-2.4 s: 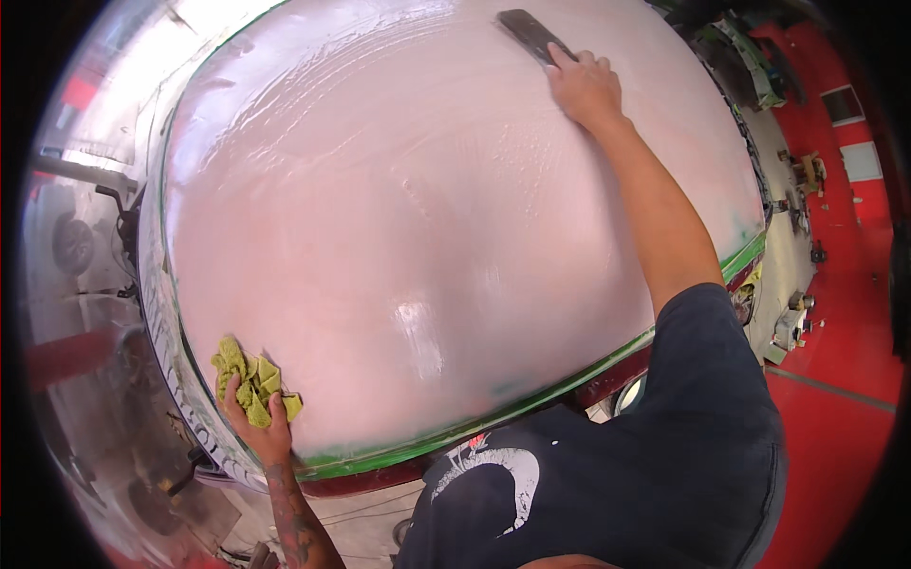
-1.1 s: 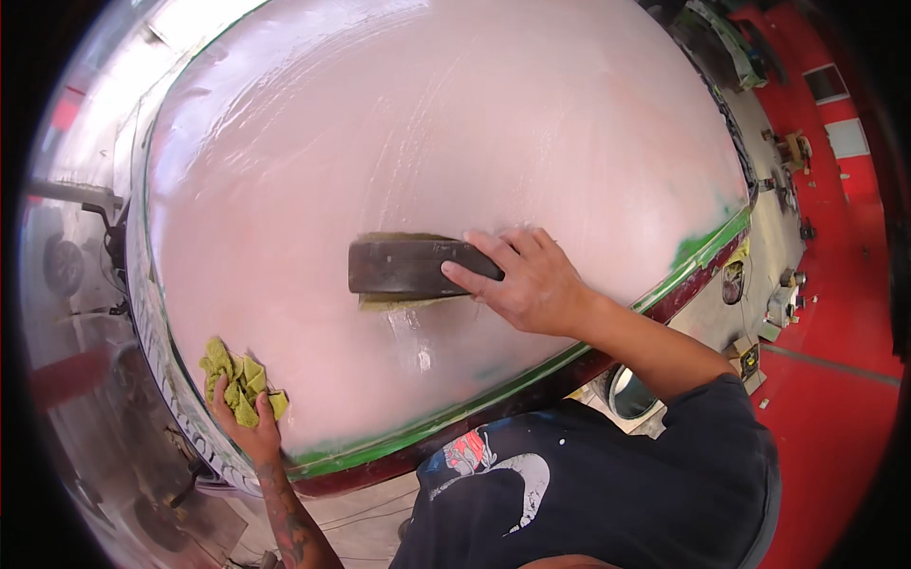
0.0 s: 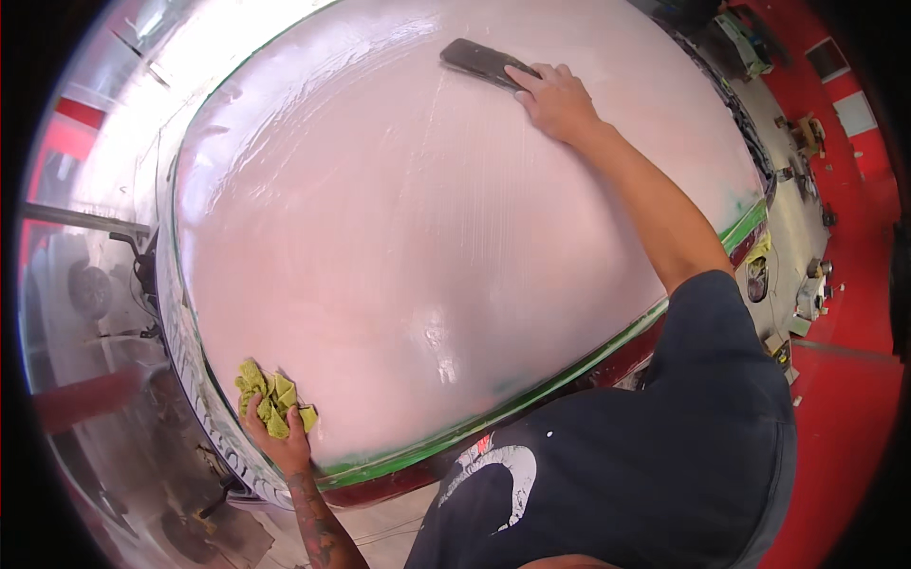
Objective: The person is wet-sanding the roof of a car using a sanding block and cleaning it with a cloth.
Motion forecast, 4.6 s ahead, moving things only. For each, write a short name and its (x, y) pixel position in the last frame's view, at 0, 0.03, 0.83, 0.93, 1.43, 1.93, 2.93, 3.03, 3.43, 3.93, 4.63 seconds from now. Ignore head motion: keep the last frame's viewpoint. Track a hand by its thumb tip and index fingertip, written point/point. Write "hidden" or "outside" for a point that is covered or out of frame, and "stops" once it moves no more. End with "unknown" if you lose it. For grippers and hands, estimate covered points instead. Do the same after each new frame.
long black sanding block: (501, 70) (501, 87) (567, 146) (534, 207) (525, 407) (638, 451) (649, 399) (636, 398) (635, 405) (634, 414) (676, 489)
yellow-green cloth: (273, 398) (272, 399) (319, 375) (319, 363) (301, 340) (418, 369) (655, 387) (644, 389) (648, 392) (653, 395) (777, 212)
left hand: (289, 410)/(256, 395) (288, 409)/(256, 395) (335, 380)/(292, 368) (332, 368)/(290, 357) (310, 341)/(268, 330) (421, 381)/(393, 344) (660, 392)/(661, 371) (647, 393)/(651, 375) (605, 375)/(609, 364) (656, 396)/(651, 388) (771, 238)/(766, 198)
right hand: (521, 95)/(510, 70) (530, 121)/(514, 93) (566, 175)/(558, 144) (535, 239)/(523, 205) (535, 438)/(510, 391) (642, 465)/(633, 439) (654, 401)/(646, 395) (638, 393)/(633, 393) (610, 376)/(608, 383) (644, 405)/(637, 398) (685, 492)/(680, 483)

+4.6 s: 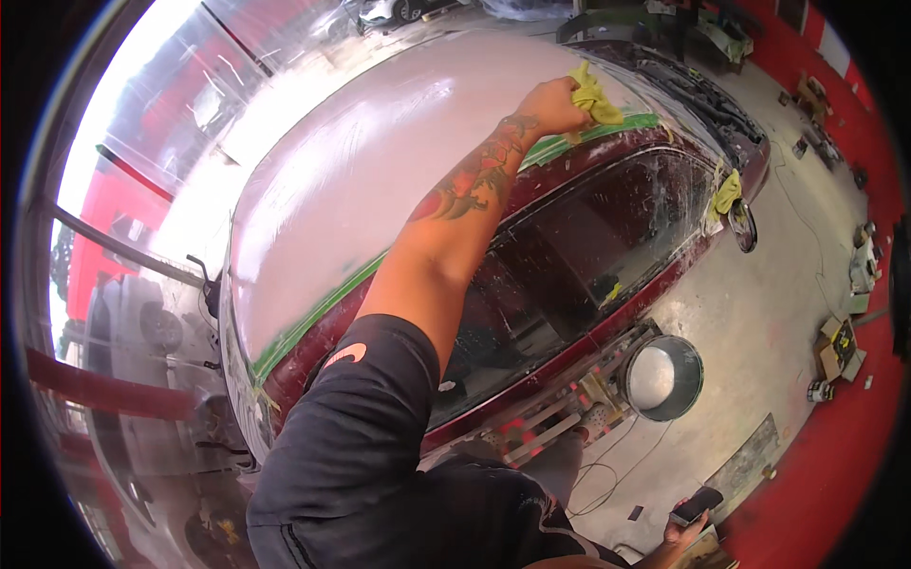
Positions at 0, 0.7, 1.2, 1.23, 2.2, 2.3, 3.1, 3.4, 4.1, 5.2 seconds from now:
long black sanding block: (696, 506) (614, 183) (543, 165) (545, 167) (587, 202) (591, 199) (592, 204) (604, 203) (601, 192) (599, 191)
yellow-green cloth: (591, 100) (487, 157) (279, 299) (283, 296) (470, 110) (411, 125) (333, 162) (476, 114) (268, 265) (266, 271)
left hand: (593, 121)/(581, 99) (488, 176)/(477, 156) (284, 289)/(267, 291) (289, 284)/(271, 286) (484, 116)/(479, 103) (423, 127)/(416, 116) (355, 152)/(340, 153) (495, 132)/(494, 117) (289, 275)/(272, 266) (376, 167)/(356, 158)
right hand: (709, 509)/(703, 498) (624, 181)/(614, 181) (548, 164)/(547, 156) (550, 166)/(550, 158) (592, 214)/(606, 202) (597, 208)/(611, 196) (601, 222)/(612, 203) (616, 221)/(612, 201) (610, 205)/(609, 190) (611, 204)/(604, 186)

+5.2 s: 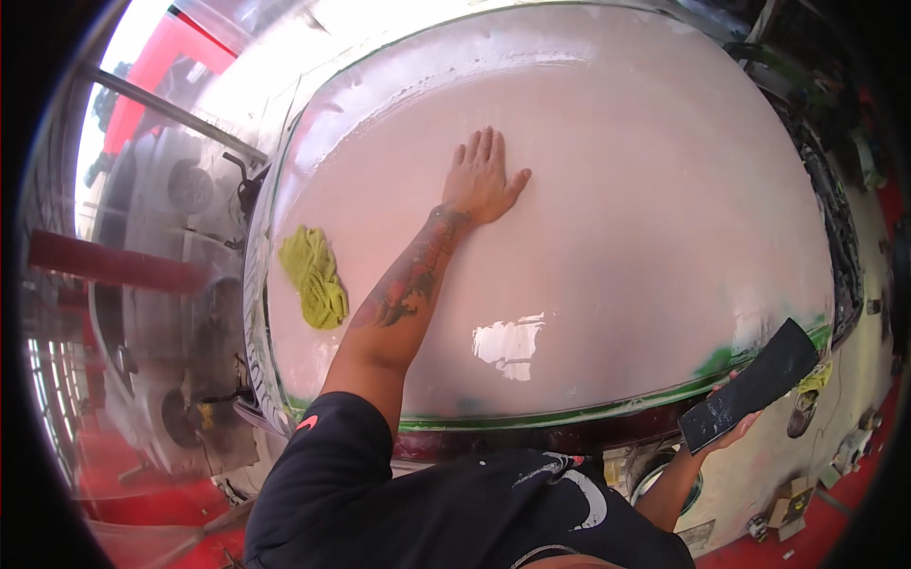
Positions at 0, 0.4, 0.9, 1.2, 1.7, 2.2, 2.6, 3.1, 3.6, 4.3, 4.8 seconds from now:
long black sanding block: (750, 385) (753, 377) (756, 372) (758, 375) (762, 373) (615, 275) (504, 289) (509, 290) (507, 303) (452, 313) (487, 370)
yellow-green cloth: (313, 276) (313, 276) (313, 276) (313, 276) (313, 276) (313, 276) (313, 276) (313, 276) (319, 257) (294, 338) (294, 333)
left hand: (525, 171)/(493, 133) (512, 254)/(482, 202) (494, 356)/(463, 297) (485, 251)/(449, 201) (487, 287)/(454, 234) (480, 405)/(448, 348) (460, 417)/(442, 365) (477, 441)/(463, 386) (361, 271)/(318, 238) (328, 343)/(293, 324) (331, 334)/(297, 318)
right hand: (749, 417)/(756, 380) (755, 406)/(754, 367) (761, 399)/(758, 362) (762, 401)/(757, 363) (768, 397)/(763, 358) (621, 320)/(626, 265) (526, 318)/(504, 282) (541, 322)/(511, 284) (528, 326)/(499, 290) (467, 330)/(429, 320) (501, 383)/(458, 376)

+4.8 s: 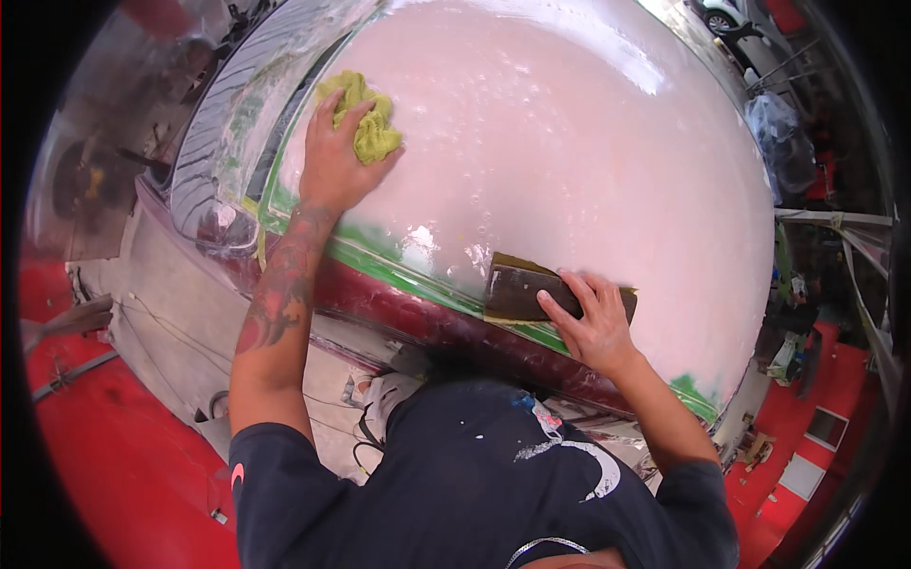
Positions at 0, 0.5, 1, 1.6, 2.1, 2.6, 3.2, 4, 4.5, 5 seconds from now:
long black sanding block: (561, 296) (549, 244) (509, 135) (500, 64) (557, 215) (544, 170) (514, 64) (505, 165) (487, 36) (489, 19)
left hand: (394, 150)/(372, 104) (392, 147)/(371, 100) (400, 144)/(379, 99) (398, 153)/(384, 102) (387, 161)/(372, 107) (384, 164)/(369, 109) (386, 169)/(370, 113) unknown
right hand: (554, 313)/(538, 286) (552, 268)/(536, 237) (504, 164)/(491, 131) (490, 86)/(481, 58) (561, 237)/(539, 207) (545, 189)/(525, 154) (513, 84)/(497, 58) (508, 178)/(485, 147) (482, 52)/(468, 29) (483, 39)/(468, 20)

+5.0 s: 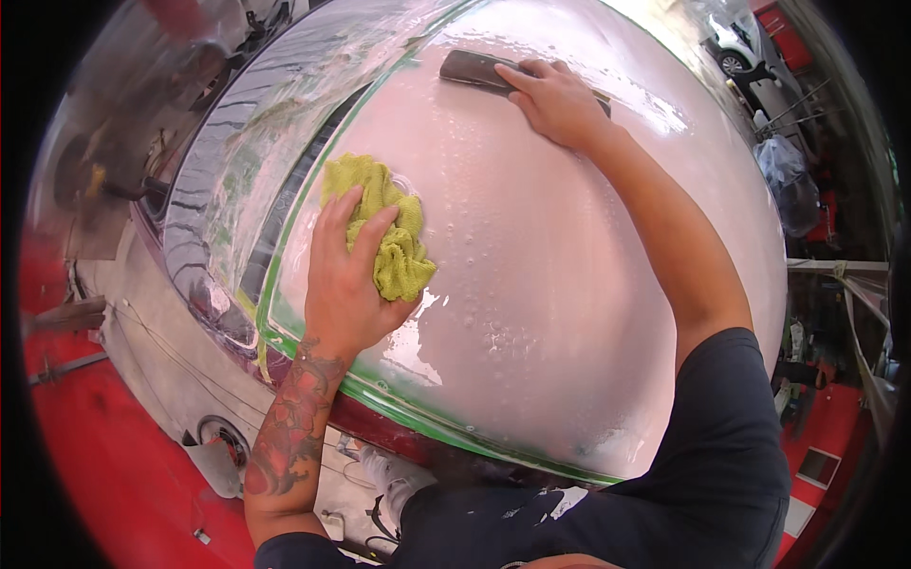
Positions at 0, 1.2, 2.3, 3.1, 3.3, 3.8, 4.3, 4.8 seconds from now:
long black sanding block: (524, 81) (618, 210) (532, 145) (535, 158) (550, 168) (520, 282) (474, 351) (459, 159)
yellow-green cloth: (382, 226) (351, 237) (373, 209) (383, 196) (453, 174) (244, 266) (254, 261) (253, 265)
left hand: (400, 274)/(389, 208) (375, 280)/(366, 213) (411, 257)/(390, 196) (414, 223)/(392, 164) (452, 198)/(438, 153) (265, 276)/(236, 248) (279, 276)/(244, 242) (278, 280)/(245, 242)
right hand: (514, 107)/(498, 79) (629, 236)/(614, 204) (513, 159)/(511, 124) (501, 173)/(495, 135) (500, 186)/(496, 152) (489, 303)/(478, 267) (451, 358)/(423, 322) (425, 169)/(414, 133)

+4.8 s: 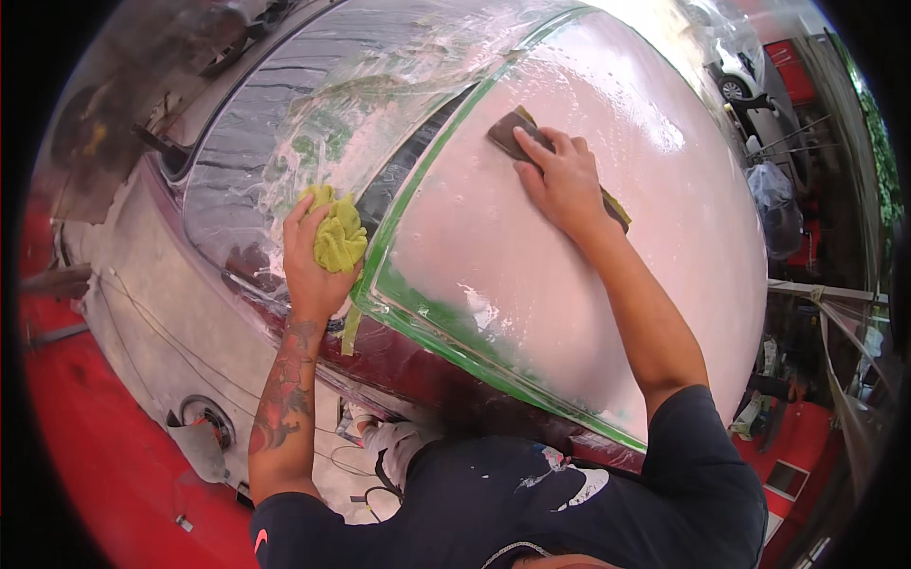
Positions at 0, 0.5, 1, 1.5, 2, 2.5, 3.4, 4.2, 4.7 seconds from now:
long black sanding block: (558, 169) (559, 118) (529, 188) (499, 237) (485, 306) (493, 291) (513, 232) (546, 253) (563, 190)
right hand: (525, 171)/(522, 138) (537, 118)/(535, 91) (492, 200)/(483, 162) (469, 257)/(452, 214) (454, 307)/(436, 269) (455, 295)/(437, 257) (475, 253)/(460, 214) (515, 268)/(505, 231) (525, 201)/(523, 166)

